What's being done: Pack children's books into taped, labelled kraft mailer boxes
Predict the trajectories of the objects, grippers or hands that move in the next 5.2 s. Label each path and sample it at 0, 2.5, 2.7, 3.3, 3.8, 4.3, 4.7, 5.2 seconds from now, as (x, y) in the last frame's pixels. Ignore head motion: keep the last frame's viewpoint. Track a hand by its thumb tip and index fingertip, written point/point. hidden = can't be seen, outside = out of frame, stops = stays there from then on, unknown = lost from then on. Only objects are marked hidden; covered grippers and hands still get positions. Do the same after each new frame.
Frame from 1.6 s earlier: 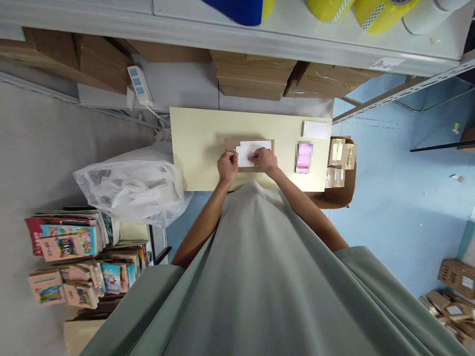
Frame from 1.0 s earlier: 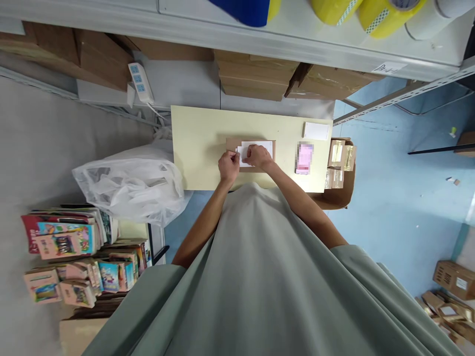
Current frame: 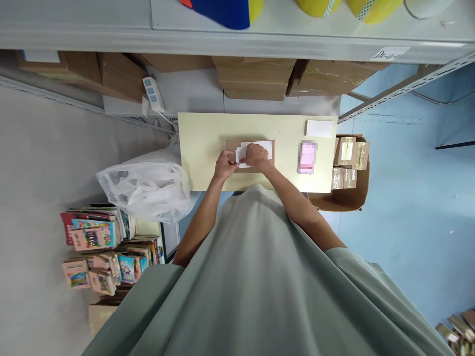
labelled kraft mailer box: (251, 155) (306, 213) (318, 212) (347, 208) (344, 202) (361, 184) stops
left hand: (238, 165)/(233, 155) (298, 220)/(296, 223) (316, 217)/(312, 221) (349, 203)/(343, 201) (351, 192)/(346, 189) (364, 182)/(363, 174) (363, 207)/(359, 199) (373, 227)/(368, 221)
right hand: (240, 159)/(247, 156) (330, 222)/(327, 216) (343, 223)/(340, 218) (372, 224)/(365, 223) (363, 216)/(356, 216) (364, 201)/(359, 200) (377, 217)/(372, 216) (395, 229)/(382, 225)

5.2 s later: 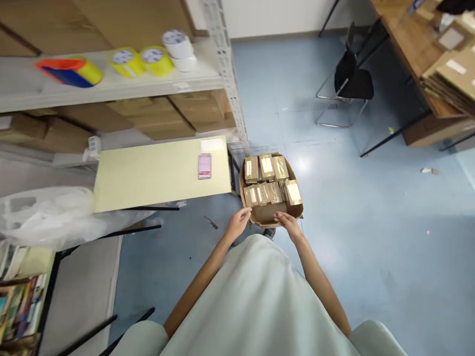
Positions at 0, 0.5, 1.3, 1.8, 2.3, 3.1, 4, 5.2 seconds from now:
small pink children's book: hidden outside outside outside outside outside outside (30, 164)
left hand: (250, 212)/(253, 210) (144, 249)/(156, 240) outside outside outside outside outside (8, 171)/(40, 174)
right hand: (276, 211)/(275, 213) (171, 227)/(181, 223) outside outside outside outside outside/(1, 215) (20, 162)/(49, 163)

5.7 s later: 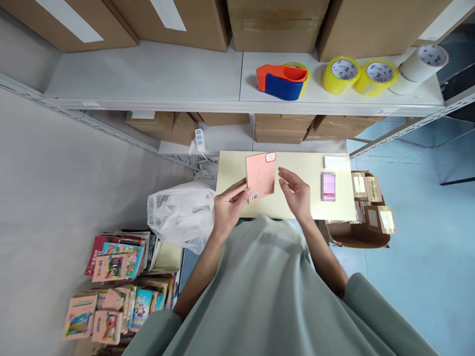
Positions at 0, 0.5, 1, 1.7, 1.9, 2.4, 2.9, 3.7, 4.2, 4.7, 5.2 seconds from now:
small pink children's book: (260, 176) (264, 181) (263, 183) (261, 186) (262, 190) (258, 191) (258, 188) (251, 200) (234, 173) stops
long white foam wrapping sheet: hidden hidden hidden hidden hidden hidden hidden hidden hidden (177, 210) (148, 217)
left hand: (252, 189)/(252, 182) (254, 190)/(249, 179) (251, 191)/(248, 182) (246, 193)/(239, 190) (245, 195)/(246, 190) (250, 190)/(242, 201) (244, 189)/(246, 190) (240, 207)/(242, 202) (201, 200)/(205, 191) (177, 210)/(184, 209) (144, 211)/(150, 207)
right hand: (278, 179)/(276, 171) (273, 185)/(265, 180) (277, 186)/(272, 180) (278, 191)/(276, 179) (281, 190)/(276, 187) (274, 190)/(279, 202) (282, 184)/(272, 186) (254, 201)/(259, 198) (229, 188)/(236, 186) (206, 205)/(216, 202) (155, 212)/(151, 206)

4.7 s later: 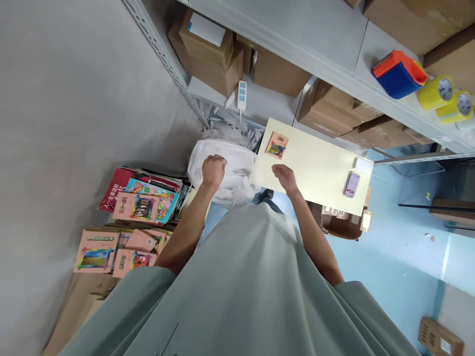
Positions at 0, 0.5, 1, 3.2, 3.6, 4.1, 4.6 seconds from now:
long white foam wrapping sheet: (223, 164) (228, 162) (228, 156) (380, 172) (338, 180) (327, 176) (323, 168)
left hand: (224, 164)/(229, 166) (232, 154)/(237, 152) (238, 152)/(237, 156) (294, 165)/(290, 165) (286, 153)/(280, 154) (282, 144)/(276, 140) (279, 140)/(269, 128)
right hand: (270, 168)/(272, 168) (231, 159)/(229, 151) (257, 134)/(255, 134) (457, 168)/(452, 169) (398, 186)/(396, 187) unknown

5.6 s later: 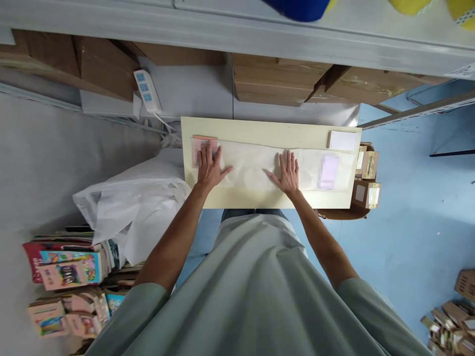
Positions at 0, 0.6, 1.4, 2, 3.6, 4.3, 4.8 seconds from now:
small pink children's book: (204, 150) (204, 150) (204, 150) (190, 153) (229, 166) (229, 166) (245, 165)
long white foam wrapping sheet: (271, 168) (272, 169) (270, 171) (267, 175) (282, 169) (285, 169) (298, 169)
left hand: (235, 168)/(221, 146) (222, 163)/(213, 148) (200, 152)/(199, 158) (173, 158)/(176, 155) (229, 174)/(231, 164) (230, 179)/(217, 174) (247, 187)/(246, 179)
right hand: (267, 172)/(279, 154) (227, 168)/(234, 152) (216, 176)/(215, 161) (216, 167)/(215, 165) (238, 175)/(238, 176) (234, 170)/(233, 158) (245, 152)/(245, 150)

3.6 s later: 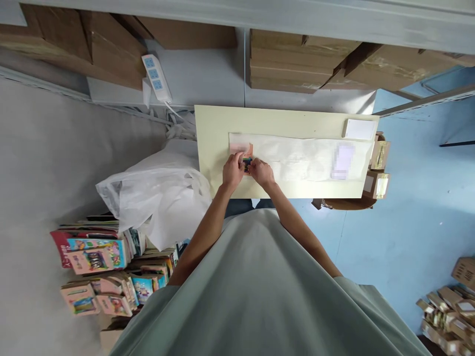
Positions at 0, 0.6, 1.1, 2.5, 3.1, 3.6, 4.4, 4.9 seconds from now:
small pink children's book: (242, 156) (242, 156) (259, 155) (259, 154) (269, 156) (255, 159) (271, 160) (270, 160)
long white foam wrapping sheet: (297, 158) (300, 158) (313, 158) (303, 157) (305, 156) (290, 156) (293, 163) (293, 164)
left hand: (243, 164)/(245, 154) (243, 169)/(231, 164) (261, 177)/(261, 169) (261, 166)/(258, 160) (271, 162)/(269, 156) (250, 169)/(246, 164) (280, 169)/(280, 162) (261, 164)/(260, 160)
right hand: (251, 165)/(251, 166) (247, 160)/(246, 148) (260, 141)/(258, 140) (269, 159)/(266, 149) (284, 164)/(281, 157) (269, 169)/(264, 163) (292, 167)/(286, 163) (283, 170)/(278, 168)

